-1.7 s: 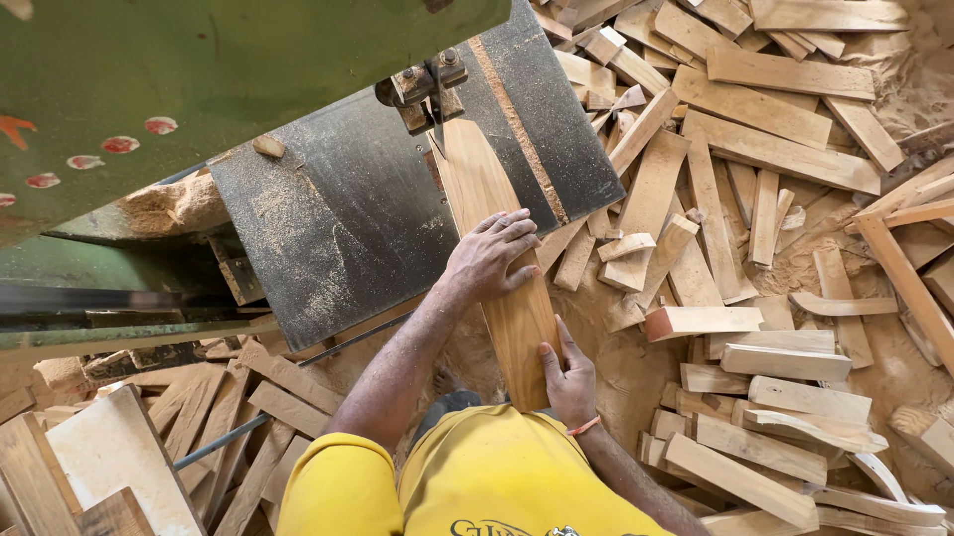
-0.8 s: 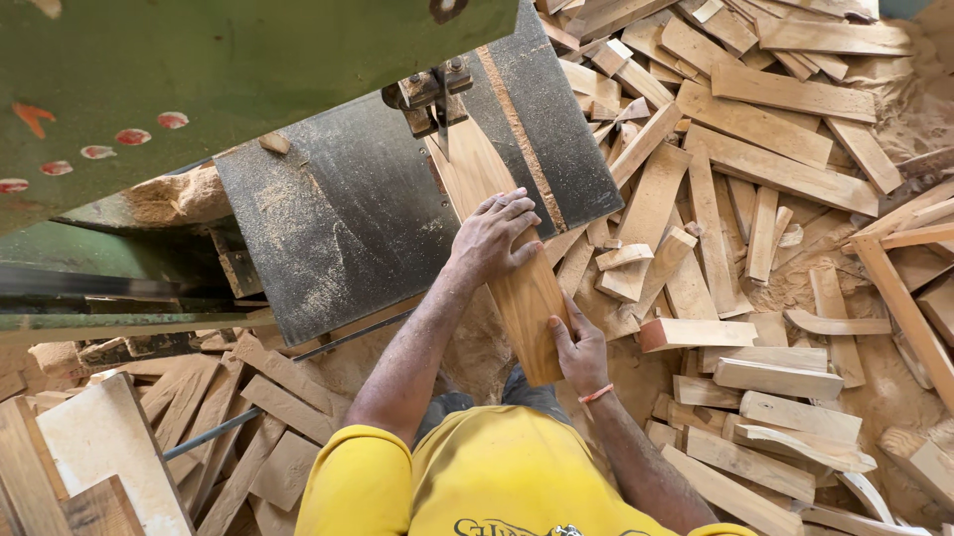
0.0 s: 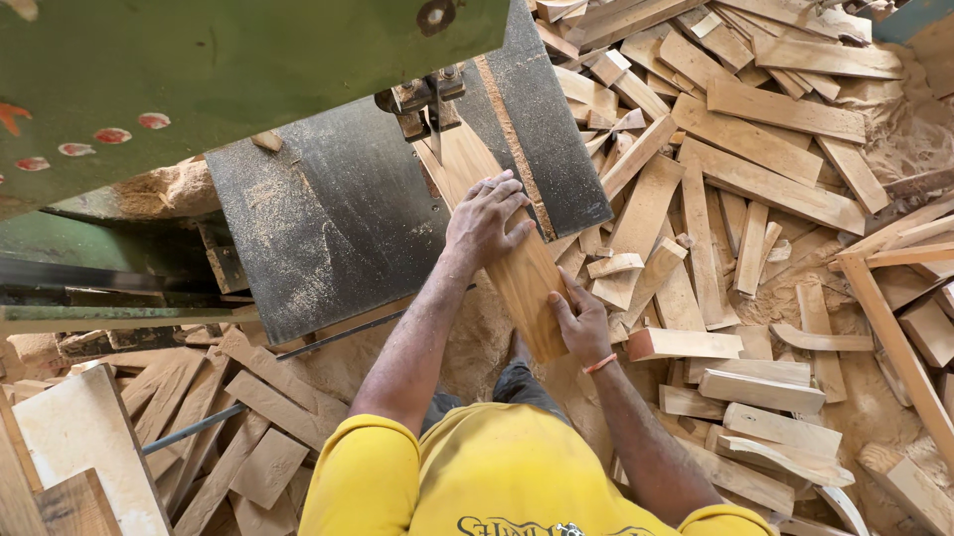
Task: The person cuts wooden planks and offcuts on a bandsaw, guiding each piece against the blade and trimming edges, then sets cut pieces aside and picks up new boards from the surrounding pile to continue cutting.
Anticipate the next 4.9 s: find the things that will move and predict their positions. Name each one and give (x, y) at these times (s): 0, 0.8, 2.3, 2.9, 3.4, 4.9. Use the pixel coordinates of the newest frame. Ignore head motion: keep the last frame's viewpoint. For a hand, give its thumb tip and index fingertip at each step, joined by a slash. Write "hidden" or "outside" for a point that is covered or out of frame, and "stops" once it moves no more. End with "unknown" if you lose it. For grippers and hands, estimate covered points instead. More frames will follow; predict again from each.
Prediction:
curved wooden plank: (498, 226) (497, 203) (496, 204) (493, 192) (490, 186) (471, 169)
left hand: (532, 223)/(522, 199) (565, 246)/(548, 214) (566, 257)/(546, 222) (566, 222)/(543, 193) (569, 225)/(545, 197) (546, 190)/(528, 167)
right hand: (550, 293)/(559, 266) (533, 313)/(572, 255) (534, 320)/(573, 261) (542, 293)/(570, 232) (546, 297)/(571, 234) (537, 268)/(552, 208)

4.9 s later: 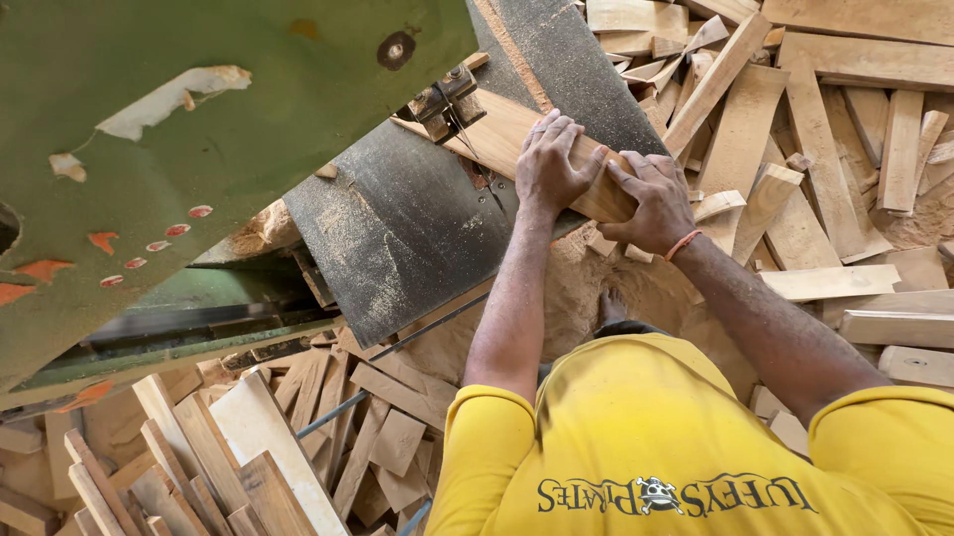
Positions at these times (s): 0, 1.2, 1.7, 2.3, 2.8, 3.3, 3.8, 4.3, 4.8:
curved wooden plank: (516, 143) (532, 167) (526, 167) (523, 164) (519, 162) (521, 163) (517, 155) (517, 153) (517, 147)
left hand: (600, 146)/(577, 126) (526, 232)/(504, 206) (520, 230)/(498, 207) (515, 227)/(495, 203) (511, 222)/(492, 200) (512, 227)/(494, 203) (507, 214)/(490, 194) (515, 239)/(496, 220) (521, 234)/(502, 215)
right hand: (605, 232)/(611, 164) (570, 270)/(586, 226) (562, 271)/(584, 225) (553, 266)/(575, 220) (548, 259)/(573, 214) (549, 268)/(574, 220) (546, 251)/(569, 205) (555, 246)/(571, 204) (555, 227)/(569, 186)

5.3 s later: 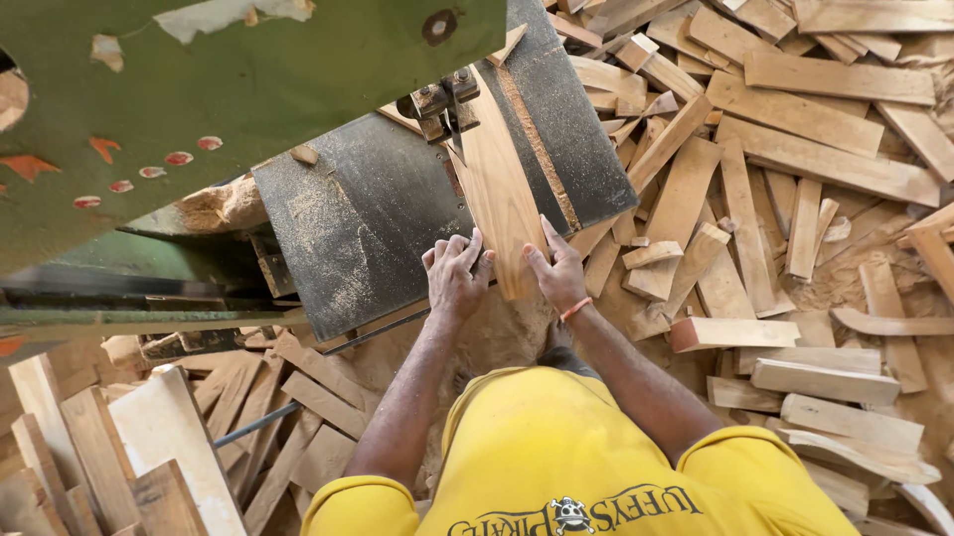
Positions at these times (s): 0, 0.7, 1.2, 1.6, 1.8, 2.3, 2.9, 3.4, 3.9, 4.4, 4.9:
right hand: (525, 247)/(541, 216) (500, 291)/(542, 234) (496, 297)/(541, 242) (495, 286)/(540, 231) (491, 284)/(538, 229) (482, 287)/(535, 230) (482, 281)/(532, 225) (484, 284)/(530, 227) (491, 277)/(530, 220) (502, 276)/(535, 216) (508, 277)/(536, 215)

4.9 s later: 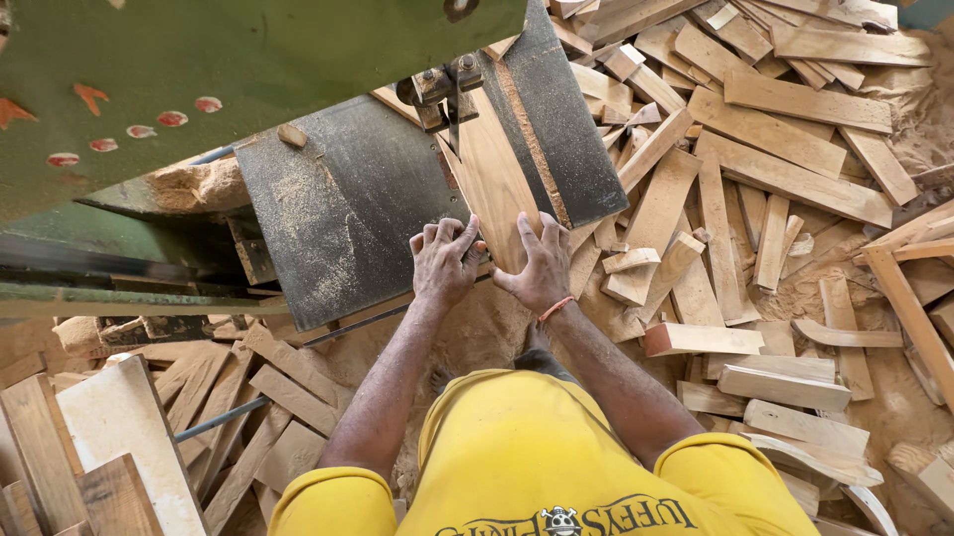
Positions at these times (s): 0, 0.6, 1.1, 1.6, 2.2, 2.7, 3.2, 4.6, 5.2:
curved wooden plank: (486, 156) (486, 155) (486, 158) (482, 157) (485, 159) (480, 152) (485, 152) (482, 126) (480, 130)
left hand: (484, 247)/(474, 218) (485, 242)/(474, 213) (489, 243)/(479, 213) (490, 241)/(480, 210) (489, 244)/(482, 220) (494, 237)/(480, 205) (495, 243)/(486, 217) (514, 218)/(493, 185) (518, 208)/(492, 176)
right hand: (495, 275)/(526, 214) (503, 266)/(525, 204) (506, 259)/(525, 197) (507, 257)/(523, 195) (507, 266)/(525, 208) (508, 249)/(523, 189) (513, 261)/(528, 206) (530, 224)/(536, 171) (532, 213)/(533, 158)

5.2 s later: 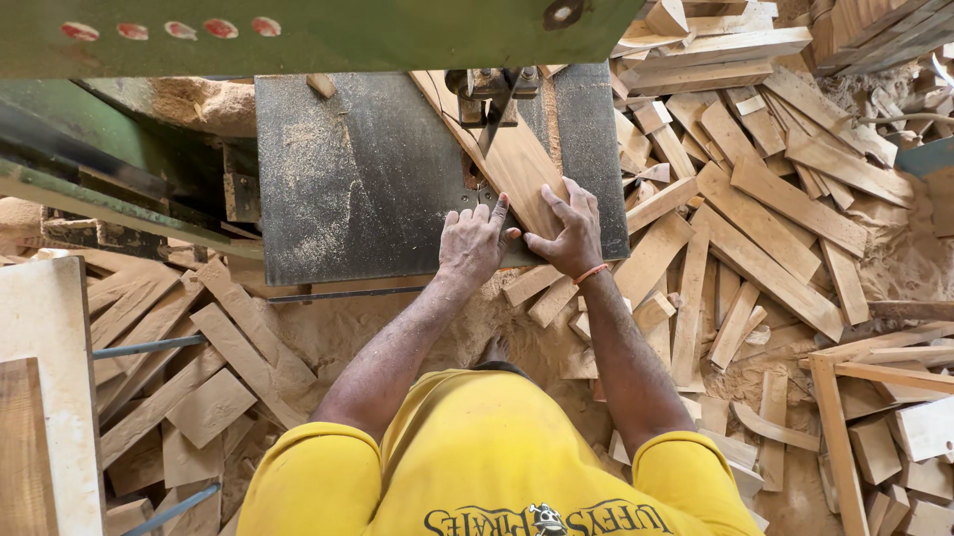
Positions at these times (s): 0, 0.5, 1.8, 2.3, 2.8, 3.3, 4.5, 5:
curved wooden plank: (504, 146) (508, 154) (524, 157) (525, 160) (512, 161) (509, 149) (510, 138) (510, 132)
short wooden offcut strip: hidden hidden (451, 209) (371, 222) stops
left hand: (518, 232)/(502, 194) (511, 231)/(498, 199) (442, 237)/(424, 209) (440, 250)/(427, 222) (493, 275)/(479, 236) (483, 252)/(470, 220) (475, 235)/(468, 216) (476, 226)/(469, 208)
right hand: (530, 240)/(546, 188) (529, 243)/(542, 190) (529, 252)/(558, 213) (513, 253)/(550, 228) (506, 272)/(545, 232) (496, 253)/(536, 214) (497, 243)/(529, 202) (499, 233)/(532, 191)

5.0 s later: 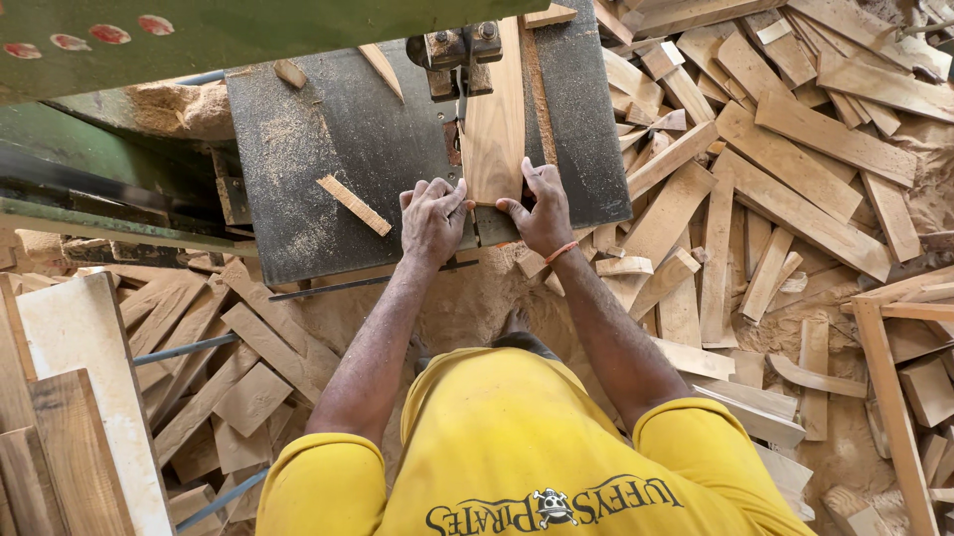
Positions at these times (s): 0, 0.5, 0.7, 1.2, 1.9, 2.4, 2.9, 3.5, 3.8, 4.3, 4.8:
curved wooden plank: (496, 95) (495, 92) (493, 100) (494, 100) (490, 87) (488, 81) (489, 76) (487, 70) (500, 43) (520, 68) (565, 208)
short wooden offcut strip: (355, 205) (355, 205) (355, 205) (355, 205) (355, 205) (355, 205) (355, 205) (355, 205) (355, 205) (353, 190) (325, 78)
short wooden offcut strip: hidden hidden hidden hidden hidden hidden hidden (432, 129) (432, 129) (432, 129) (415, 97)
left hand: (472, 200)/(463, 182) (473, 193)/(463, 177) (467, 197)/(461, 180) (469, 188)/(460, 173) (462, 178)/(456, 160) (459, 166)/(453, 151) (443, 186)/(431, 163) (348, 221)/(317, 203) (352, 217)/(318, 197) (405, 211)/(378, 188) (433, 122)/(346, 67)
right hand: (497, 204)/(527, 156) (494, 194)/(526, 147) (494, 198)/(514, 152) (494, 185)/(503, 154) (489, 176)/(499, 141) (483, 165)/(495, 128) (480, 154)/(493, 118) (473, 134)/(486, 97) (499, 88)/(510, 59) (511, 133)/(550, 111) (542, 351)/(621, 316)

